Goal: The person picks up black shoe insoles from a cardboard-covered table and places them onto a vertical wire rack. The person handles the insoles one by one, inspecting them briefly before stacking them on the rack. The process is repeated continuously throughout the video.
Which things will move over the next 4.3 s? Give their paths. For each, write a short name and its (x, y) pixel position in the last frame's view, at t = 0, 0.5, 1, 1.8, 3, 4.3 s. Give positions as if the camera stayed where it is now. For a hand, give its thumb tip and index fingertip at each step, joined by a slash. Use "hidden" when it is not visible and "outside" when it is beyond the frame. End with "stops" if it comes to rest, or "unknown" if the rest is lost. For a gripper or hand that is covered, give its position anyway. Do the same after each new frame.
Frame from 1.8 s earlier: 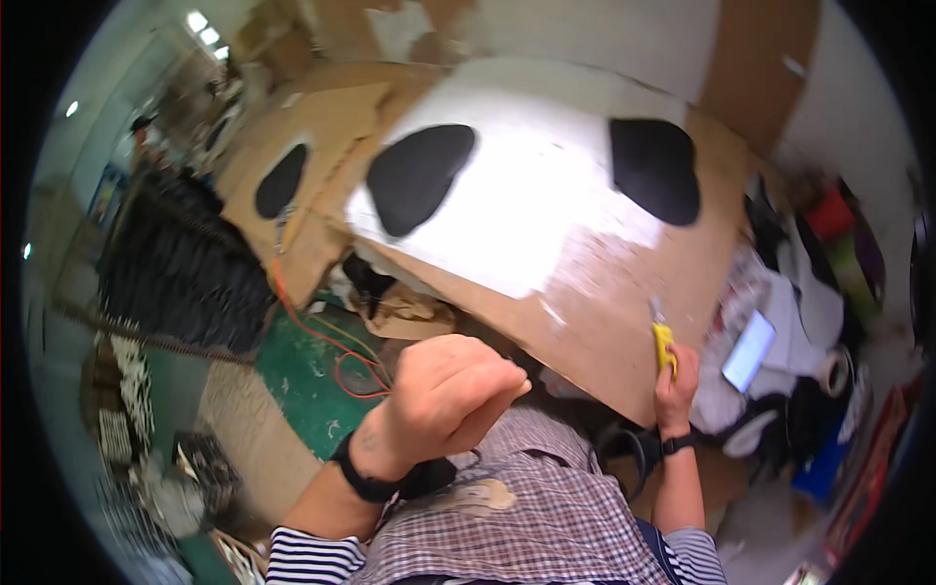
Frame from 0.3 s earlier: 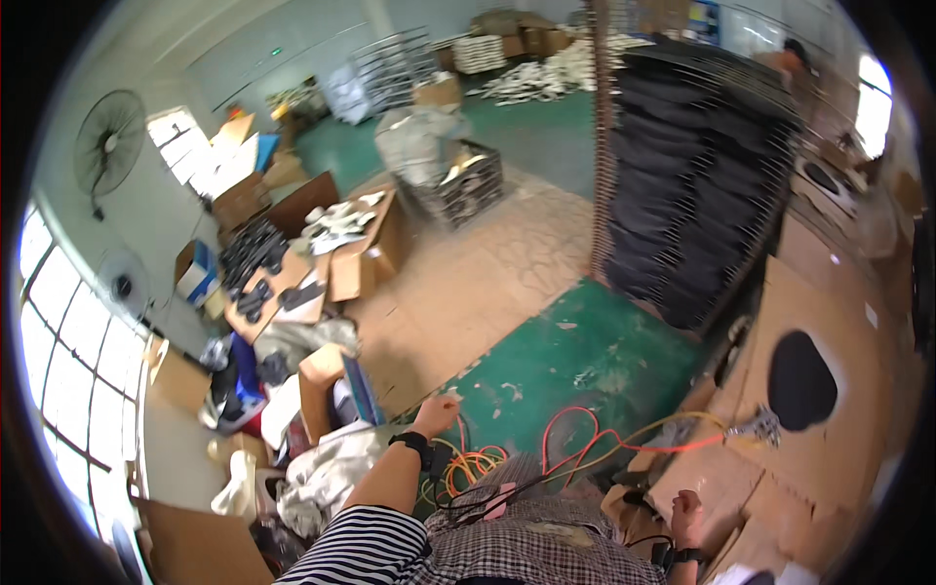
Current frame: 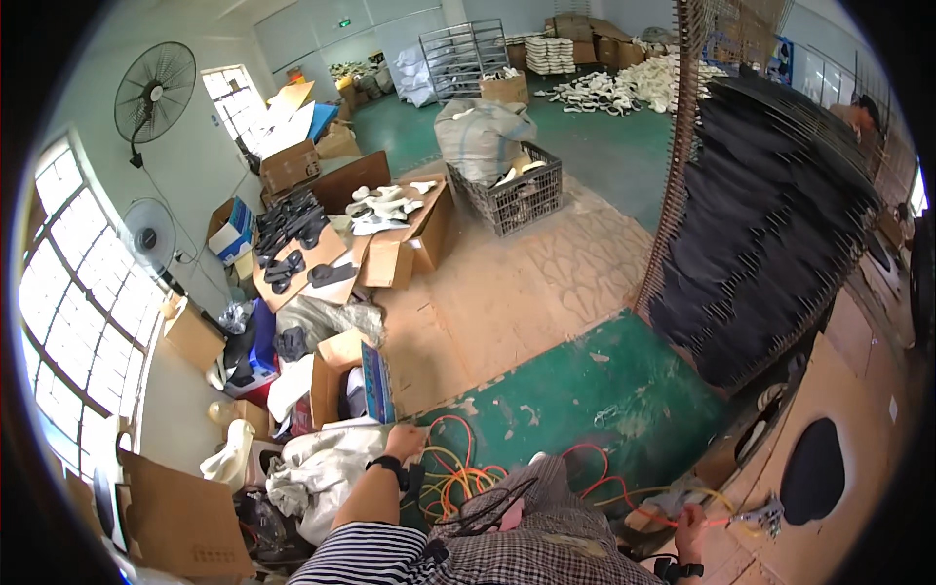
metal spray gun: (762, 515) (762, 515) (762, 515) (790, 503) (829, 418) (829, 419)
left hand: (419, 436)/(422, 441) (494, 353)/(493, 356) (586, 336)/(585, 337) (749, 372)/(747, 373) (757, 367)/(755, 367) (792, 393)/(790, 395)
right hand: (684, 515)/(685, 509) (697, 435)/(698, 433) (746, 521)/(757, 523) (777, 491)/(783, 509) (819, 404)/(816, 444) (823, 403)/(813, 446)

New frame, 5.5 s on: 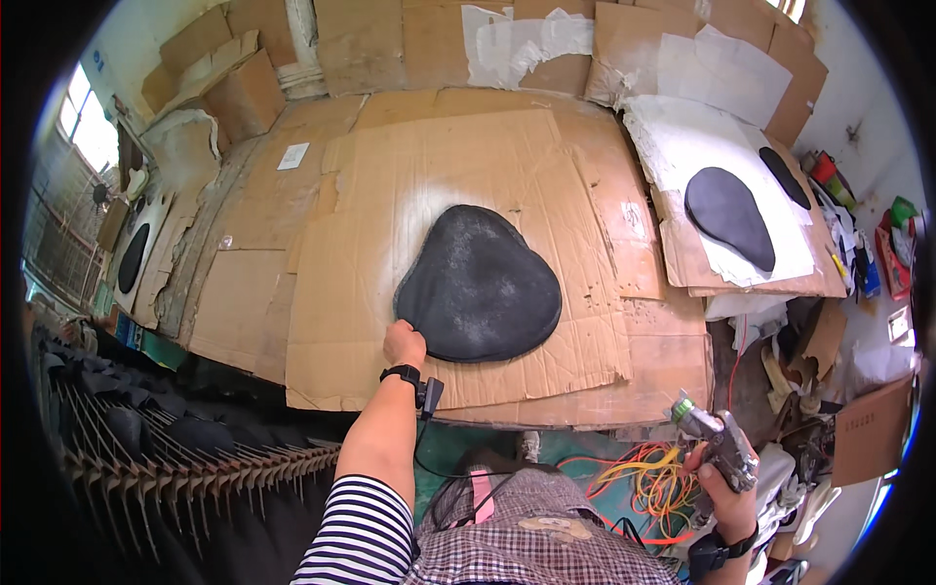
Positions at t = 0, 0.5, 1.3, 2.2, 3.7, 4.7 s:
metal spray gun: (720, 440) (700, 468) (705, 447) (712, 460) (684, 485) (715, 488)
black saddle-shaped insole piece: (478, 287) (478, 286) (498, 154) (302, 416) (356, 406) (307, 458)
left hand: (412, 334)/(410, 332) (419, 329)/(414, 325) (446, 132)/(440, 122) (212, 361)/(204, 341) (223, 360)/(238, 338) (245, 391)/(240, 356)
right hand: (701, 469)/(711, 422) (683, 496)/(690, 453) (691, 478)/(694, 431) (696, 491)/(704, 437) (664, 514)/(678, 460) (693, 514)/(705, 468)

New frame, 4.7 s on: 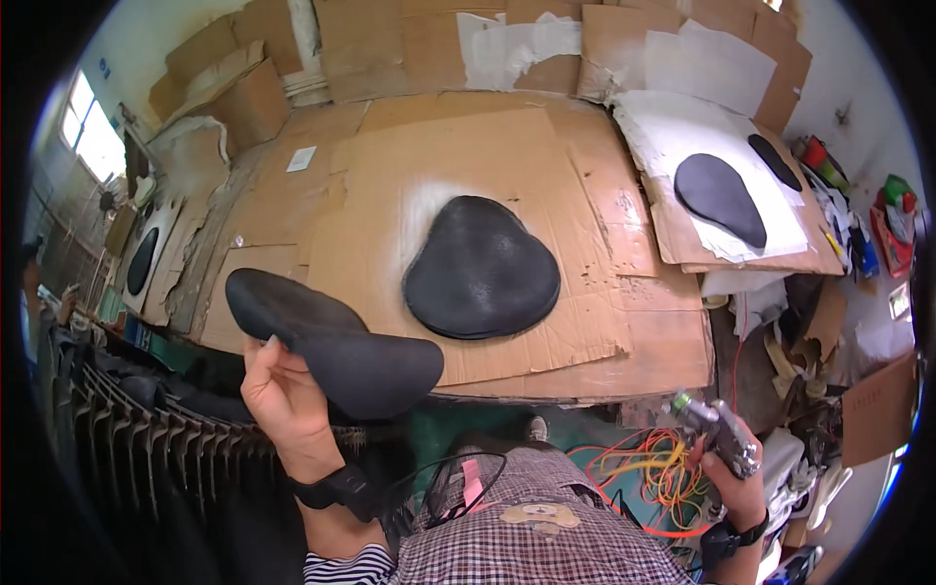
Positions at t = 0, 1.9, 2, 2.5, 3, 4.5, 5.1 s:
metal spray gun: (720, 430) (487, 329) (473, 325) (469, 336) (641, 325) (535, 330) (473, 357)
right hand: (701, 456)/(707, 413) (480, 344)/(477, 339) (470, 340)/(467, 323) (472, 355)/(454, 332) (641, 347)/(633, 331) (535, 345)/(516, 326) (482, 371)/(457, 358)

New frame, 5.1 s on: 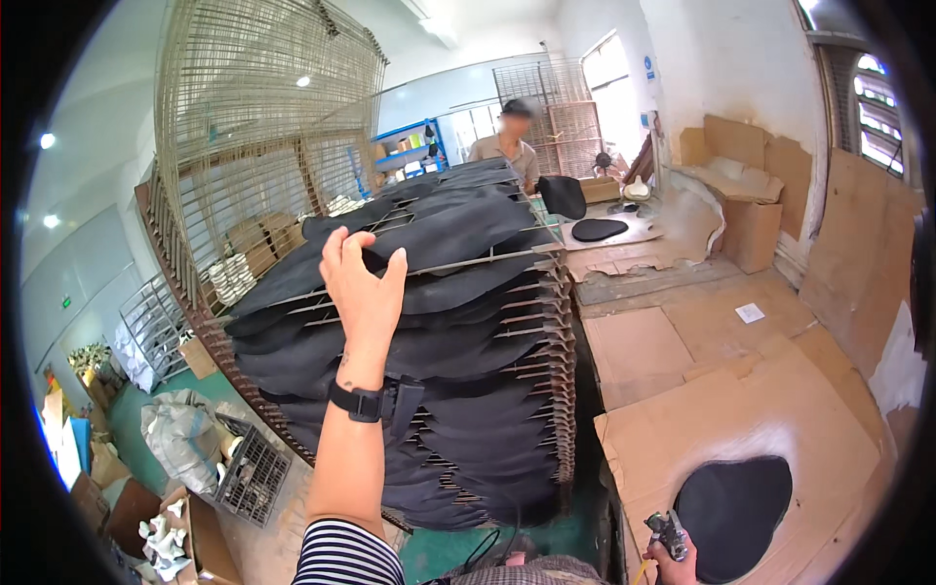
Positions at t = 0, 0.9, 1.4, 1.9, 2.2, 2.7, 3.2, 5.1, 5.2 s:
metal spray gun: (667, 532) (686, 561) (650, 542) (616, 522) (597, 510) (604, 526) outside outside outside
black saddle-shaped insole piece: (446, 231) (476, 225) (464, 250) (464, 250) (464, 250) (464, 250) hidden hidden hidden
hinged wire rack shelf: (266, 132) (266, 132) (266, 132) (268, 125) (270, 123) (401, 194) hidden hidden hidden
left hand: (399, 257)/(379, 246) (515, 235)/(503, 222) (259, 194)/(233, 188) (207, 216)/(181, 207) (216, 210)/(183, 204) (257, 265)/(246, 257) (623, 575)/(656, 574) outside outside
right hand: (657, 543)/(663, 522) (672, 569)/(680, 553) (656, 565)/(661, 555) (609, 521)/(614, 520) (587, 517)/(590, 511) (592, 533)/(596, 520) outside outside outside

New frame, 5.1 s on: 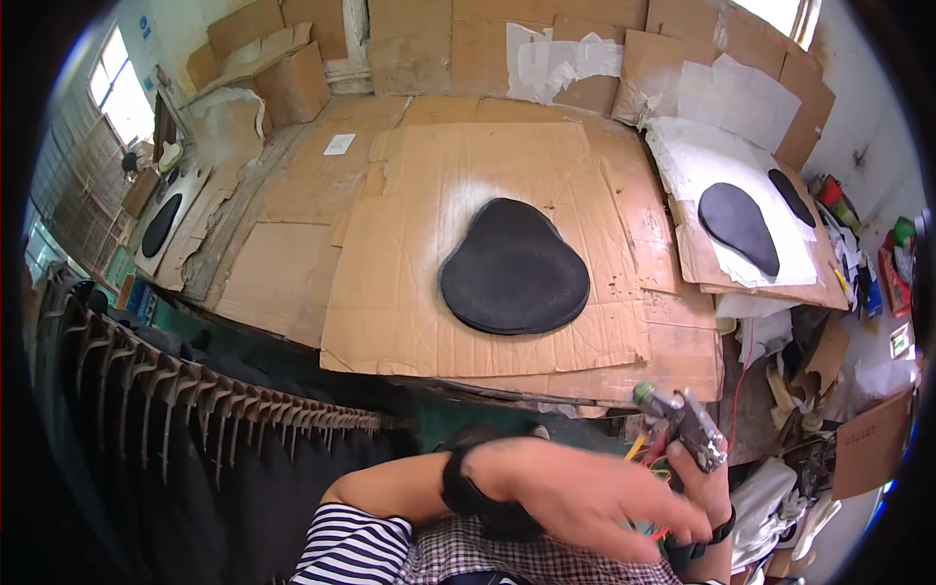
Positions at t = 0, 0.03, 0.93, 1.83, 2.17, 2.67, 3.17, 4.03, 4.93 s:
metal spray gun: (684, 421) (687, 415) (696, 414) (707, 407) (705, 390) (719, 389) (709, 382) (716, 387) (739, 394)
black saddle-shaped insole piece: (515, 271) (515, 271) (515, 271) (515, 271) (515, 271) (529, 259) (528, 257) (522, 135) (440, 275)
left hand: (633, 566)/(679, 541) (636, 537)/(683, 505) (466, 391)/(465, 377) (434, 346)/(434, 341) (442, 316)/(439, 309) (450, 311)/(445, 307) (456, 307)/(444, 301) (423, 108)/(432, 96) (279, 285)/(277, 268)
right hand: (671, 447)/(674, 406) (672, 437)/(676, 398) (683, 435)/(686, 406) (697, 427)/(696, 392) (698, 410)/(695, 376) (709, 411)/(707, 380) (699, 402)/(697, 372) (713, 402)/(705, 376) (732, 411)/(730, 381)

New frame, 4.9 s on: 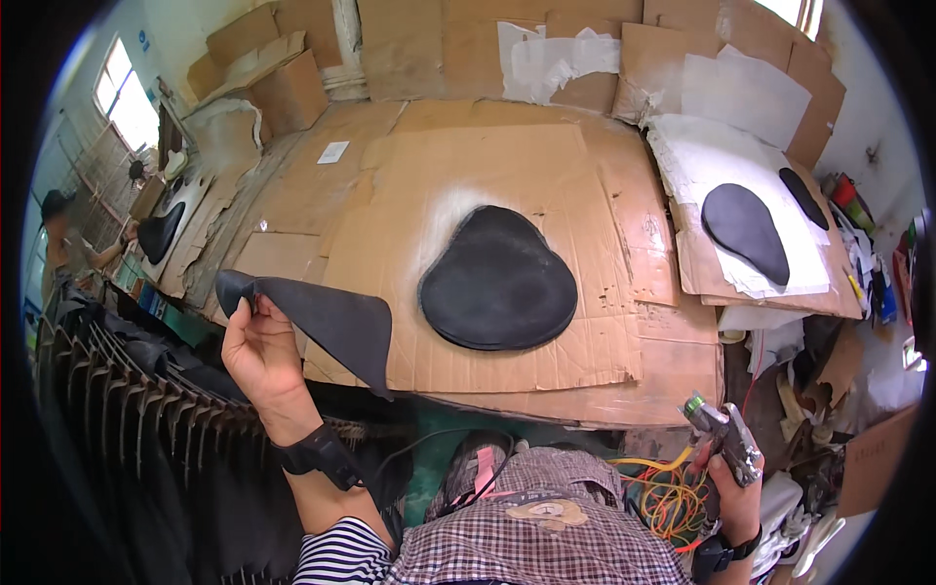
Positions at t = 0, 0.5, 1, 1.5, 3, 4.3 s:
metal spray gun: (725, 436) (680, 453) (710, 452) (701, 459) (634, 367) (360, 401)
black saddle-shaped insole piece: (322, 319) (345, 326) (336, 321) (362, 310) (185, 160) hidden
left hand: (241, 304)/(240, 288) (248, 291)/(250, 277) (257, 293)/(264, 285) (271, 276)/(273, 264) (126, 151)/(119, 131) unknown
right hand: (713, 457)/(718, 418) (666, 481)/(670, 434) (700, 472)/(706, 432) (682, 489)/(689, 446) (626, 378)/(620, 373) (357, 415)/(371, 425)

